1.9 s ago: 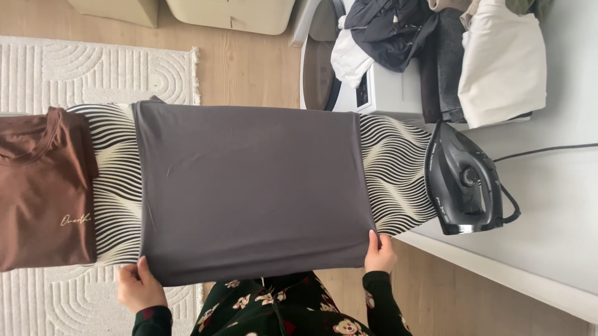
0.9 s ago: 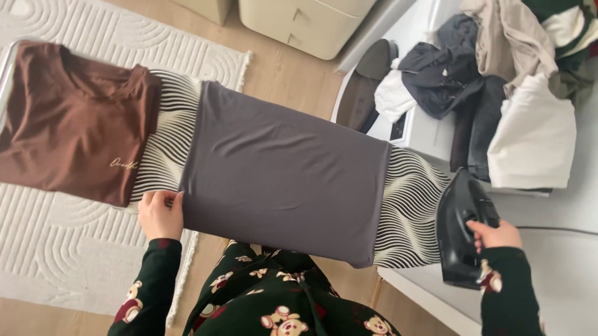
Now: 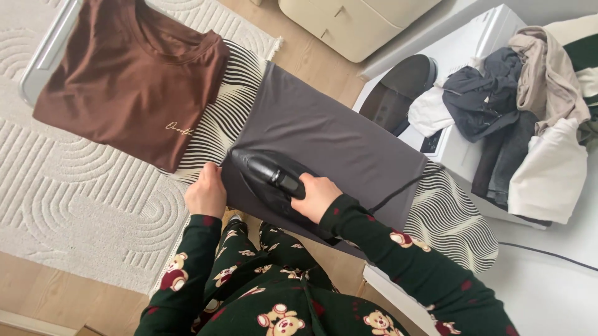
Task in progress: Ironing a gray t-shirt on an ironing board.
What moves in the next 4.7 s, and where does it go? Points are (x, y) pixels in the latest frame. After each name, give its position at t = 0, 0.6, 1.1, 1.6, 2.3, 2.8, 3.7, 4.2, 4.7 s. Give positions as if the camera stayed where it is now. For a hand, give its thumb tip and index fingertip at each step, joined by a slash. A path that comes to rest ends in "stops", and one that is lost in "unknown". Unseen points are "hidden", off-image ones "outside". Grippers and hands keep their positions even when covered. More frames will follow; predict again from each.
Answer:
gray t-shirt: (322, 154) (325, 162) (319, 166) (316, 169) (314, 185) (315, 159) (309, 168) (320, 177) (298, 190)
black steam iron: (278, 187) (314, 217) (371, 235) (371, 203) (315, 160) (352, 222) (456, 251) (460, 256) (460, 256)
left hand: (219, 168)/(215, 172) (219, 167)/(214, 172) (223, 166)/(215, 164) (251, 99)/(242, 104) (243, 101)/(234, 106) (242, 98)/(232, 104) (229, 161)/(213, 172) (235, 169)/(234, 177) (189, 219)/(192, 217)
right hand: (295, 202)/(304, 190) (331, 235)/(336, 221) (381, 246)/(388, 238) (386, 211)/(393, 201) (338, 173)/(339, 159) (368, 241)/(375, 229) (478, 252)/(477, 262) (384, 236)/(388, 237) (369, 283)/(365, 281)

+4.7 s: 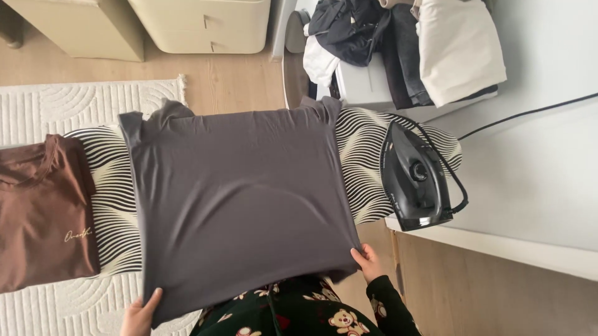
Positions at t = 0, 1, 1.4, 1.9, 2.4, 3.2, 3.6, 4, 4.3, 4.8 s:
gray t-shirt: (243, 205) (233, 183) (240, 180) (227, 182) (229, 196) (236, 215) (225, 203) (241, 184) (238, 186) (236, 185)
black steam iron: (416, 175) (408, 171) (399, 178) (292, 199) (262, 191) (179, 194) (221, 185) (391, 157) (445, 141) (443, 168)
left hand: (158, 289)/(162, 285) (139, 233)/(131, 247) (145, 183)/(130, 194) (127, 181)/(117, 191) (119, 181)/(117, 192) (122, 182)/(121, 191) (108, 185)/(109, 196) (138, 182)/(127, 195) (143, 194)/(125, 206) (133, 216)/(128, 224)
right hand: (353, 248)/(351, 247) (415, 191)/(440, 188) (399, 170)/(408, 174) (303, 205)/(312, 192) (281, 196)/(288, 182) (205, 200)/(210, 183) (244, 194)/(249, 175) (390, 166)/(400, 158) (427, 161)/(441, 155) (414, 183)/(416, 183)

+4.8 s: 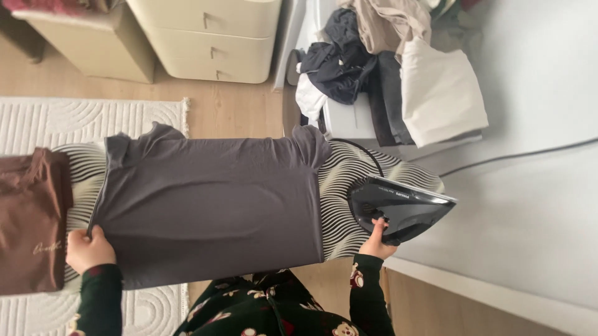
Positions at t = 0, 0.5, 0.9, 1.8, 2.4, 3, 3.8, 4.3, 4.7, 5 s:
gray t-shirt: (210, 207) (218, 208) (217, 215) (217, 222) (206, 222) (212, 223) (180, 301) outside outside outside
black steam iron: (397, 207) (388, 218) stops
left hand: (99, 228)/(93, 237) (110, 221)/(103, 233) (89, 258)/(82, 268) (114, 182)/(97, 186) (92, 189)/(75, 185) (154, 174)/(143, 169) outside outside outside outside
right hand: (382, 220)/(384, 221) (313, 224)/(331, 220) (319, 256)/(322, 257) (312, 189)/(318, 181) (289, 190)/(304, 176) (275, 172)/(282, 167) (342, 252)/(354, 252) (435, 320)/(444, 322) (394, 324)/(399, 322) outside

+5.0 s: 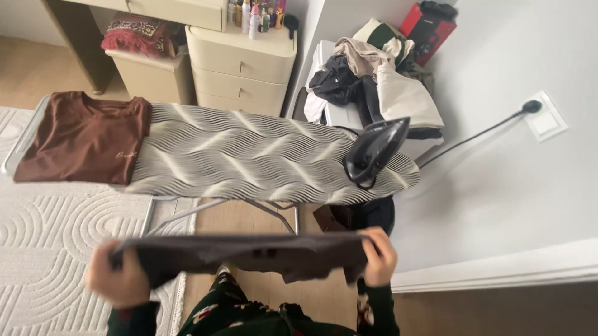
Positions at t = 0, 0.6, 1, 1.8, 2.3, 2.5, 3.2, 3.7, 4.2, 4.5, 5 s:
gray t-shirt: (252, 257) (226, 175) (217, 161) (234, 180) (221, 168) (226, 166) (240, 184) (229, 176) (224, 170) (223, 171) (223, 162)
black steam iron: (376, 151) (376, 151) (376, 151) (376, 151) (376, 151) (376, 151) (355, 158) (280, 171) (279, 158) (270, 156) (271, 159)
left hand: (126, 244)/(123, 246) (173, 133)/(160, 133) (193, 123)/(186, 115) (272, 136)/(268, 127) (314, 166)/(315, 165) (314, 162)/(314, 160) (286, 157)/(282, 152) (292, 145)/(289, 142) (259, 139)/(256, 135) (262, 137)/(260, 134) (242, 129)/(240, 122)
right hand: (366, 237)/(364, 234) (300, 147)/(306, 150) (271, 142)/(276, 136) (328, 207)/(340, 212) (340, 207)/(346, 212) (338, 204)/(348, 209) (359, 172)/(371, 170) (278, 186)/(295, 191) (277, 169)/(293, 177) (267, 166)/(284, 172) (266, 171)/(283, 176)

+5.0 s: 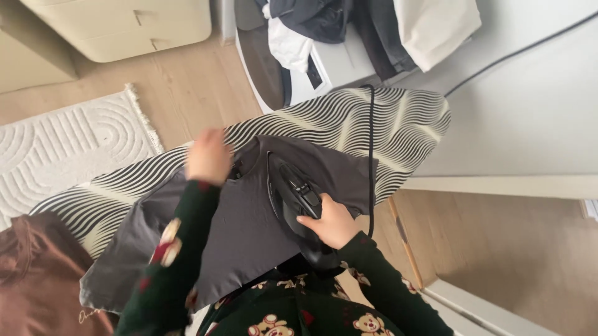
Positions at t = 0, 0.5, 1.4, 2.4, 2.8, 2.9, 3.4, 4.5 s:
gray t-shirt: (238, 224) (225, 235) (216, 252) (213, 264) (200, 261) (200, 257) (212, 262) (200, 235)
black steam iron: (299, 205) (304, 227) (224, 213) (194, 239) (261, 253) (258, 258) (280, 249) (221, 269)
left hand: (228, 147)/(220, 138) (172, 182)/(166, 185) (145, 223)/(133, 218) (119, 215)/(113, 217) (168, 307)/(150, 330) (184, 310)/outside (151, 318)/(150, 321) (157, 299)/(161, 313)
right hand: (298, 219)/(315, 208) (312, 244)/(323, 226) (226, 235)/(248, 216) (201, 258)/(218, 229) (273, 270)/(276, 239) (273, 278)/(274, 248) (290, 267)/(291, 241) (242, 285)/(242, 256)

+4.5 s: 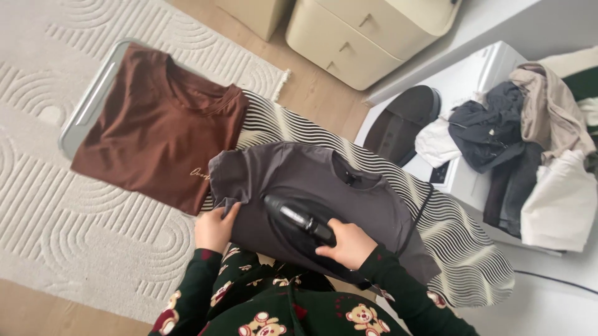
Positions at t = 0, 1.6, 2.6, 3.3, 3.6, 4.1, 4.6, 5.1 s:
gray t-shirt: (308, 191) hidden (306, 191) (290, 207) (309, 211) (307, 196) (326, 205) (327, 208)
black steam iron: (304, 227) (506, 262) (496, 270) stops
right hand: (320, 251)/(331, 232) (512, 278)/(517, 275) (425, 281)/(441, 282) (394, 240)/(394, 242) (405, 224)/(402, 230) (380, 257)/(382, 262) (389, 277)/(394, 279) (477, 283)/(480, 281)

